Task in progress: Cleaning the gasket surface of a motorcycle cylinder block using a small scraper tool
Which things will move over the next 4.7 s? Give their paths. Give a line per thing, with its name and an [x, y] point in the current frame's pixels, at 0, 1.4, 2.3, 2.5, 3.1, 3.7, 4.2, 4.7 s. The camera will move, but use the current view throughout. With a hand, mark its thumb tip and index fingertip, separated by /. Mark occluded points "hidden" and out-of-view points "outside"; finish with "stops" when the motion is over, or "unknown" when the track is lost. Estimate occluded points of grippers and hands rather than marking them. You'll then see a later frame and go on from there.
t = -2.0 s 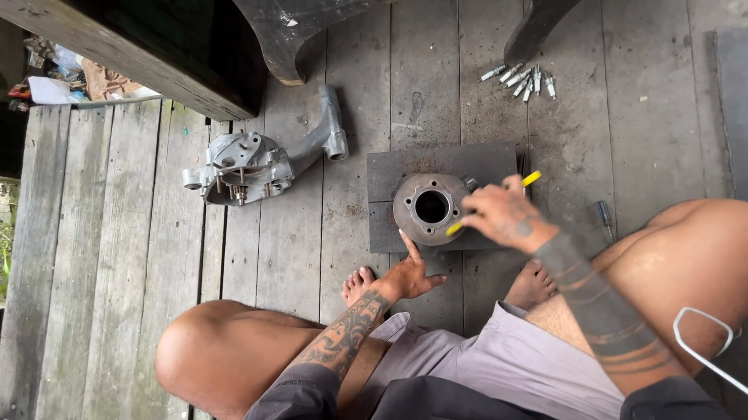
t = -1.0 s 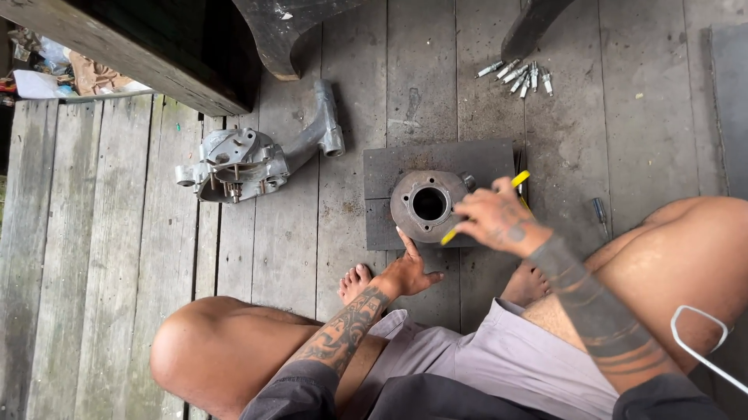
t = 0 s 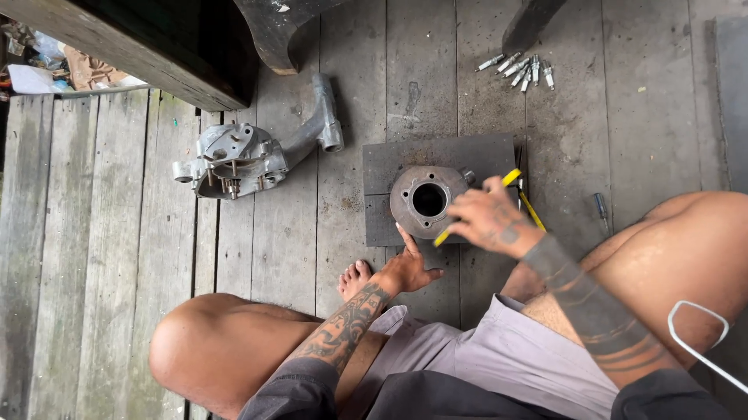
yellow-handled wire brush: [477, 208] [478, 192] [482, 193] [474, 189] [463, 193] [462, 193] [454, 192] [469, 204]
right hand: [453, 222]/[454, 216] [448, 214]/[450, 208] [451, 213]/[455, 205] [441, 212]/[447, 206] [431, 218]/[435, 210] [432, 211]/[438, 207] [428, 215]/[437, 209] [437, 225]/[444, 217]

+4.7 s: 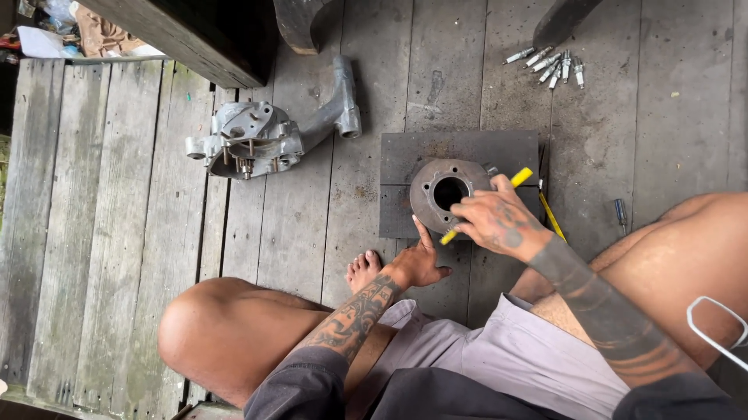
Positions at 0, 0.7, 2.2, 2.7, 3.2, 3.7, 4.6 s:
yellow-handled wire brush: [486, 205] [462, 194] [481, 199] [451, 186] [541, 157] [546, 241] [502, 251]
left hand: [446, 268]/[418, 221] [444, 268]/[414, 221] [450, 266]/[420, 220] [446, 265]/[416, 220] [397, 173]/[384, 154] [448, 179]/[433, 169] [426, 194]/[379, 188]
right hand: [452, 223]/[459, 216] [434, 213]/[441, 207] [450, 218]/[453, 209] [425, 205]/[432, 197] [535, 151]/[541, 134] [547, 260]/[542, 232] [501, 283]/[510, 248]

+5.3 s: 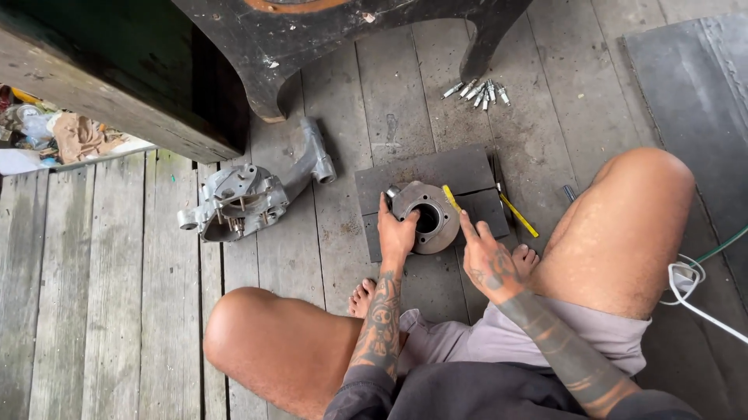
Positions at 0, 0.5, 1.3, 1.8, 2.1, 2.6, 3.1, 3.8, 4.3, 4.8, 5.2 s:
yellow-handled wire brush: [463, 216] [466, 226] [454, 209] [454, 205] [456, 222] [442, 206] [441, 201] [454, 222] [451, 213] [445, 206] [455, 219]
right hand: [466, 241]/[466, 214] [469, 248]/[482, 223] [469, 239]/[457, 209] [461, 234]/[455, 205] [472, 249]/[460, 220] [440, 225]/[446, 211] [446, 223]/[446, 196] [463, 240]/[452, 218] [460, 234]/[454, 210] [458, 227]/[447, 204] [465, 235]/[460, 219]

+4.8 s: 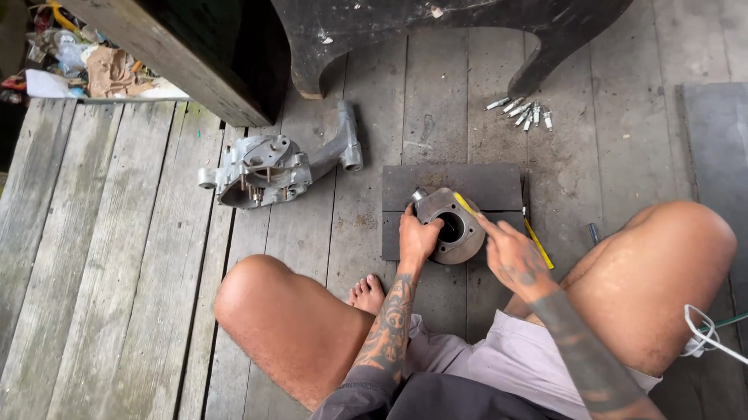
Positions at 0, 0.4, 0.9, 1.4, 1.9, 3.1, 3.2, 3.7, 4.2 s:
yellow-handled wire brush: [477, 217] [486, 231] [491, 234] [490, 232] [498, 235] [489, 227] [496, 252] [496, 247] [491, 236]
right hand: [487, 241]/[479, 215] [494, 250]/[491, 233] [492, 253]/[490, 237] [489, 250]/[492, 241] [503, 264]/[496, 234] [498, 259]/[494, 226] [506, 283]/[502, 249] [505, 277]/[500, 245] [495, 262]/[498, 236]

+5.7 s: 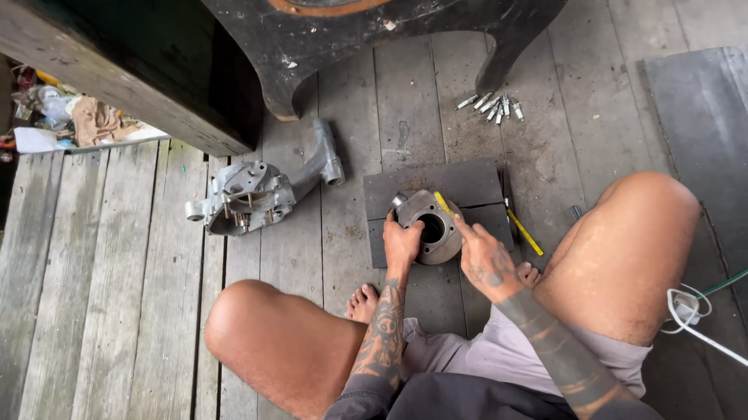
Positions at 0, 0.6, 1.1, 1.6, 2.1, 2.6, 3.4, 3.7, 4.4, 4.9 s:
yellow-handled wire brush: [456, 219] [467, 229] [467, 233] [466, 233] [468, 230] [474, 233] [475, 211] [483, 240] [471, 209] [477, 212]
left hand: [421, 222]/[394, 209] [425, 221]/[390, 212] [424, 221]/[388, 212] [426, 221]/[389, 212] [431, 214]/[389, 210] [424, 206]/[395, 211] [430, 206]/[398, 207] stops
right hand: [471, 247]/[459, 219] [479, 261]/[470, 230] [477, 265]/[469, 233] [472, 264]/[466, 231] [477, 263]/[472, 231] [485, 263]/[477, 232] [481, 238]/[478, 211] [496, 271]/[487, 239] [471, 234]/[478, 213] [489, 245]/[483, 214]

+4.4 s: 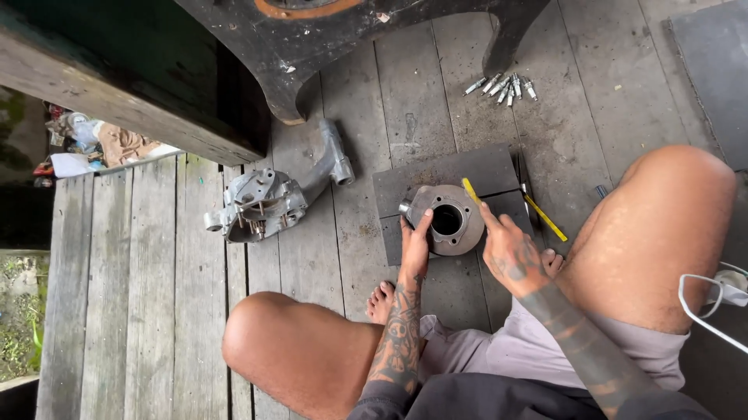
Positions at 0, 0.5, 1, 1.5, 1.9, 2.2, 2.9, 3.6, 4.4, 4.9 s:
yellow-handled wire brush: [482, 207] [488, 210] [492, 222] [495, 226] [489, 217] [526, 199] [500, 143] [508, 144] [494, 182] [520, 163]
left hand: [436, 205]/[404, 213] [437, 203]/[404, 212] [433, 207]/[402, 213] [434, 207]/[405, 210] [432, 206]/[404, 211] [435, 202]/[403, 209] [446, 247]/[403, 223] [442, 240]/[403, 219] stops
right hand: [483, 233]/[490, 210] [503, 243]/[494, 211] [500, 247]/[496, 218] [499, 258]/[502, 232] [502, 243]/[492, 213] [533, 219]/[534, 195] [494, 140]/[499, 142] [472, 161]/[495, 151] [477, 191]/[497, 178] [489, 180]/[512, 170]

